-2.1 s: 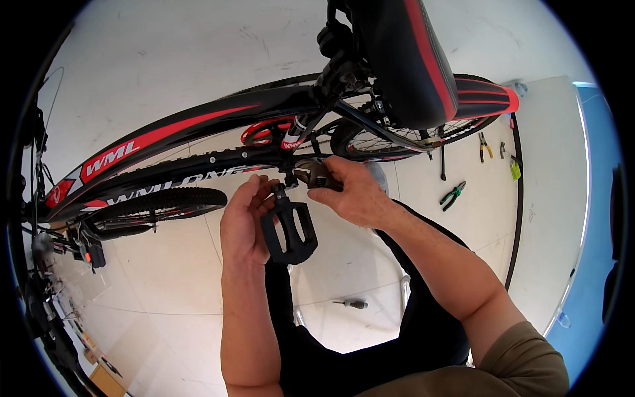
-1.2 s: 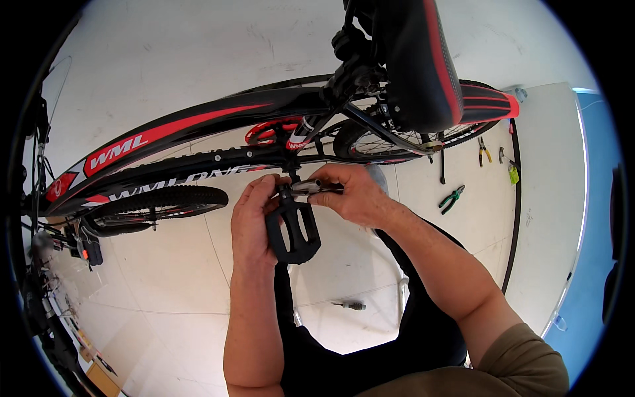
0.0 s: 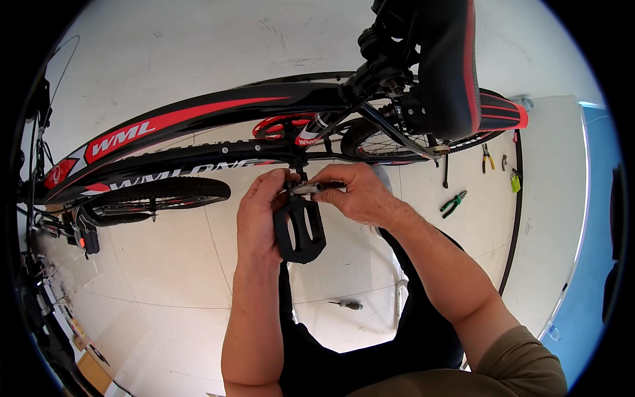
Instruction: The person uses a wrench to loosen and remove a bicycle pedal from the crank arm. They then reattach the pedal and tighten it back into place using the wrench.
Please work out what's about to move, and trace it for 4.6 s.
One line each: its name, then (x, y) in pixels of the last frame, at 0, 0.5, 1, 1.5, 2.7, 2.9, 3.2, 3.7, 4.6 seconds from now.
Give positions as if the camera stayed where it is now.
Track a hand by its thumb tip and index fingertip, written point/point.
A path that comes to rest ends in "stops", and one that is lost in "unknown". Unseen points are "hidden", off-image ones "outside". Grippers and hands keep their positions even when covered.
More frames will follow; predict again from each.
left hand: (275, 172)/(287, 173) (275, 172)/(287, 172) (299, 206)/(288, 168) (284, 201)/(285, 171) (280, 179)/(286, 171) (281, 179)/(287, 171) (281, 178)/(286, 173) stops
right hand: (317, 195)/(314, 187) (317, 195)/(311, 185) (324, 193)/(315, 189) (320, 194)/(310, 187) (323, 193)/(307, 181) (321, 193)/(305, 182) (320, 193)/(308, 184) (327, 191)/(314, 183) (330, 190)/(317, 182)

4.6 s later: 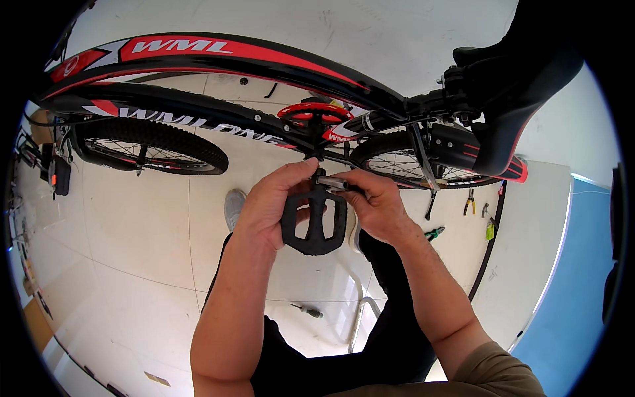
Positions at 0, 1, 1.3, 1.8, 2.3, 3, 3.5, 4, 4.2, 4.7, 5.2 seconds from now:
black bicycle pedal: (315, 222) (312, 222) (301, 223) (301, 227) (305, 228) (310, 227) (308, 225) (306, 225) (309, 227) (305, 223) (294, 224)
adjustable wrench: (344, 186) (341, 185) (339, 188) (340, 190) (334, 190) (336, 191) (332, 190) (322, 193) (326, 194) (318, 201) (320, 228)
left hand: (309, 161)/(314, 169) (306, 161)/(308, 165) (300, 159)/(308, 167) (307, 163)/(315, 170) (322, 200)/(322, 172) (330, 202)/(326, 170) (327, 191)/(326, 168) (325, 180)/(331, 170) (329, 184)/(334, 172) (303, 146)/(331, 157) (289, 171)/(295, 171)
right hand: (344, 191)/(335, 180) (343, 192)/(327, 178) (340, 193)/(330, 179) (338, 194)/(329, 182) (336, 193)/(325, 183) (337, 194)/(326, 186) (321, 203)/(322, 190) (316, 214)/(322, 195) (312, 205)/(312, 199) (277, 222)/(279, 215) (309, 218)/(305, 223)

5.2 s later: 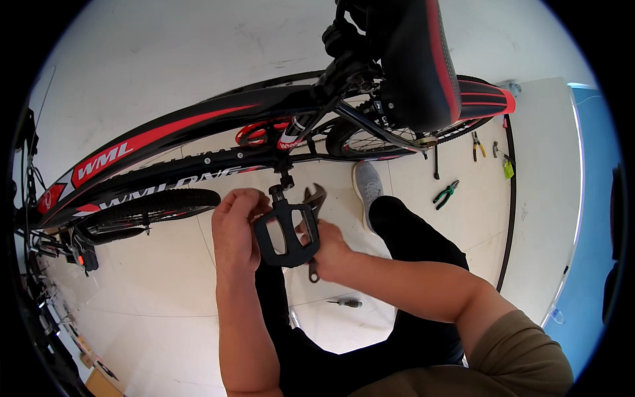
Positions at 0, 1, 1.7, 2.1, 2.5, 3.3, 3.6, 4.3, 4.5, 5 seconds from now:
black bicycle pedal: (288, 234) (288, 241) (294, 236) (280, 240) (272, 240) (286, 237) stops
adjustable wrench: (314, 230) (319, 197) (317, 192) (313, 204) (312, 208) (309, 203) (311, 205) stops
left hand: (254, 194)/(261, 192) (270, 198)/(283, 198) (274, 197)/(296, 200) (266, 198)/(273, 202) (260, 199)/(257, 212) (266, 197)/(286, 199) (264, 197)/(272, 201) outside (178, 395)/(224, 394) (184, 383)/(216, 383)
right hand: (300, 225)/(298, 230) (304, 195)/(308, 197) (299, 194)/(293, 201) (296, 197)/(301, 202) (295, 203)/(301, 206) (296, 199)/(284, 202) (297, 203)/(296, 209) (299, 201)/(299, 208) stops

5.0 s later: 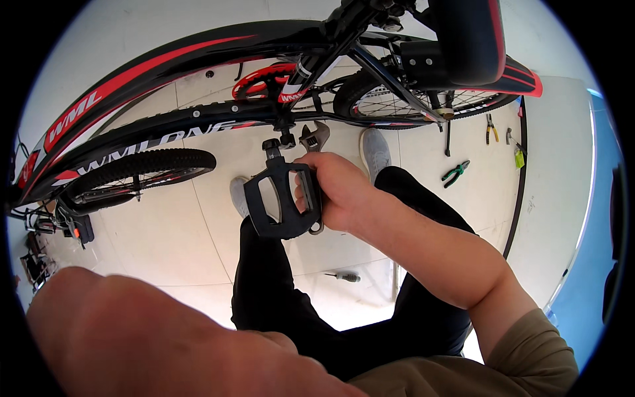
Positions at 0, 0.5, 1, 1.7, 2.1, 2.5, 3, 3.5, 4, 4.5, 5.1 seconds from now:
black bicycle pedal: (283, 199) (283, 199) (283, 199) (283, 199) (283, 199) (283, 199) (283, 201) (276, 203) (280, 205) (276, 206) (270, 207)
left hand: (142, 391)/(188, 383) (147, 376)/(177, 372) (150, 356)/(167, 357) (118, 308)/(126, 324) (126, 137)/(139, 162) (252, 175)/(269, 171) (261, 157)/(290, 159) (257, 159)/(281, 161) (255, 156)/(270, 163) (254, 160)/(276, 160) (253, 161)/(263, 163)
right hand: (299, 163)/(301, 172) (299, 163)/(300, 173) (300, 164)/(298, 173) (301, 164)/(298, 172) (299, 164)/(297, 170) (299, 157)/(299, 163) (300, 160)/(282, 163) (297, 165)/(292, 172) (293, 171)/(289, 178) (292, 171)/(283, 177) (297, 162)/(299, 170)

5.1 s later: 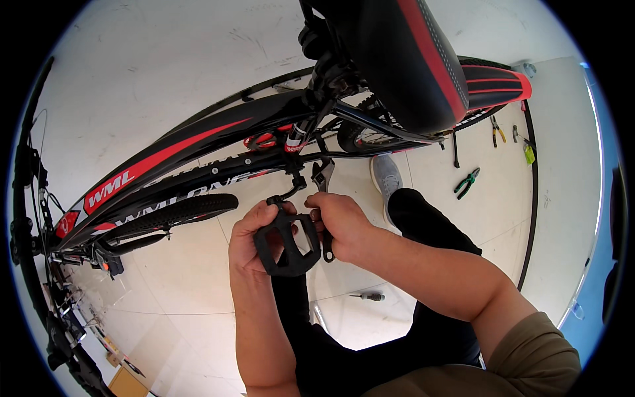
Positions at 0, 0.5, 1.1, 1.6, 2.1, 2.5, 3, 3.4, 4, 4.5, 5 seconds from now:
black bicycle pedal: (288, 244) (291, 243) (304, 240) (299, 242) (294, 243) (297, 242) (293, 243) (293, 243) (302, 242) (297, 243) (291, 246)
left hand: (269, 207)/(278, 207) (270, 206)/(283, 205) (278, 204)/(299, 201) (276, 205)/(290, 203) (273, 205)/(285, 205) (273, 203)/(297, 201) (271, 204)/(285, 203) (271, 204)/(285, 205) (267, 203)/(284, 204) (269, 205)/(290, 206) (271, 206)/(271, 213)

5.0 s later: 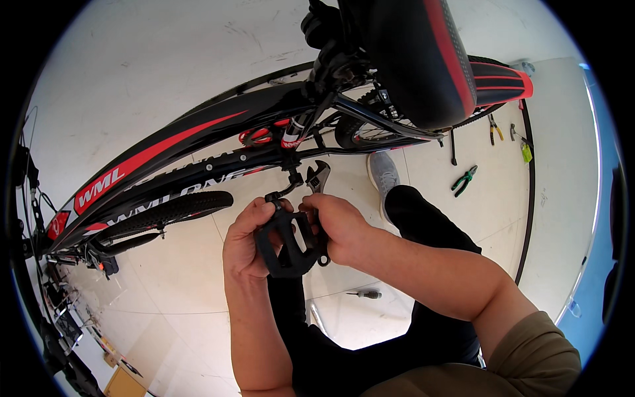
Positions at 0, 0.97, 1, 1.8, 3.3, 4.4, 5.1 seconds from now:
left hand: (267, 203)/(268, 211) (267, 208)/(275, 203) (266, 208)/(274, 203) (207, 193)/(245, 188) (197, 198)/(243, 184) (230, 192)/(241, 185) (225, 190)/(239, 185)

